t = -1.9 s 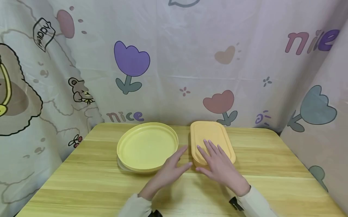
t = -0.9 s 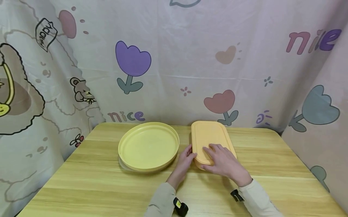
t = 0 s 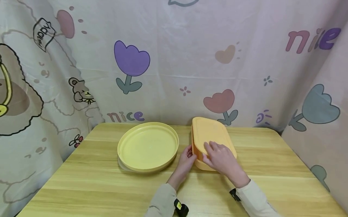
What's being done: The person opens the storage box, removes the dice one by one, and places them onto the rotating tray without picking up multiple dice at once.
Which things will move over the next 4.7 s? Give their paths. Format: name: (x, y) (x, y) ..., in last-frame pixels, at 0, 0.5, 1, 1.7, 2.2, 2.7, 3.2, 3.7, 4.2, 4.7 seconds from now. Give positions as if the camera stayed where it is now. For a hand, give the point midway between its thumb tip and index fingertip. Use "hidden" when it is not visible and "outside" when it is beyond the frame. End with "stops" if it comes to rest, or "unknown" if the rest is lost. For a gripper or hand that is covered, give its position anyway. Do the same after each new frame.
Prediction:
orange plastic box lid: (213, 139) (213, 138) (213, 130) (229, 122) (249, 131) (252, 143) (243, 146) stops
left hand: (191, 151) (192, 152) (192, 152) (192, 152) (192, 152) (192, 152) (192, 153) (190, 148) (174, 149) (146, 167)
right hand: (202, 150) (209, 150) (214, 147) (237, 140) (261, 141) (266, 151) (262, 156) (249, 146) (229, 147) (225, 148)

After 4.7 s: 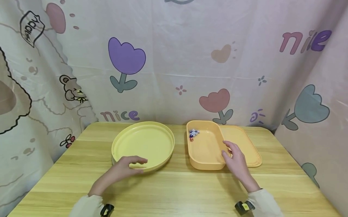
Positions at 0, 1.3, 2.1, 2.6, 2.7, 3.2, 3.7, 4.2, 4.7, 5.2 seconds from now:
red die: (192, 139) (192, 139) (192, 139) (192, 139) (192, 139) (191, 139) (191, 139) (192, 136) (198, 125) (198, 123)
right hand: (221, 147) (204, 123) (192, 130) (190, 138) (190, 139) (188, 141) (188, 142) (190, 139) (195, 127) (195, 126)

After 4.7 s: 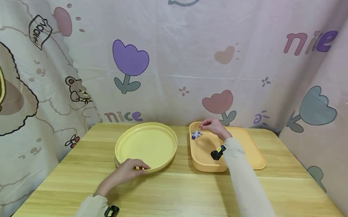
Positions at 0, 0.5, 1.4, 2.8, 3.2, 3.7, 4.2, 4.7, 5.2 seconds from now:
red die: (201, 127) (201, 124) (176, 139) (162, 157) stops
right hand: (198, 128) (198, 127) (171, 142) (155, 148) (155, 147) (155, 145) (162, 130) (182, 120) (191, 132)

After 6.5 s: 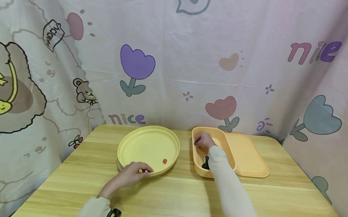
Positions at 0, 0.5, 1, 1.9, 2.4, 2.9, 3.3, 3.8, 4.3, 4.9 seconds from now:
blue die: (195, 143) (196, 142) (196, 140) (194, 132) (179, 140) (165, 151) (165, 149) (166, 156) stops
right hand: (193, 146) (193, 145) (194, 143) (190, 134) (175, 142) (161, 153) (161, 152) (163, 150) (163, 148) (160, 146)

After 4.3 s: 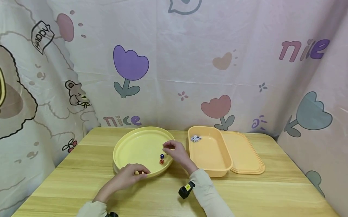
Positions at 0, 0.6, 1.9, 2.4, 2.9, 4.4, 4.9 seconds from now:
small white die: (200, 139) (200, 139) (200, 139) (200, 139) hidden (191, 125) (184, 132)
right hand: (159, 149) (156, 147) (195, 124) (197, 134) unknown

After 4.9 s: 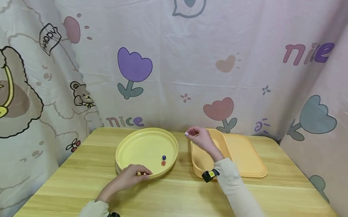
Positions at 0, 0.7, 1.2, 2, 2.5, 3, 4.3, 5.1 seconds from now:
small white die: (186, 134) (174, 146) (171, 148) (167, 161) stops
right hand: (183, 136) (169, 148) (166, 150) (167, 150) (166, 151) (166, 149) (195, 130) (197, 143)

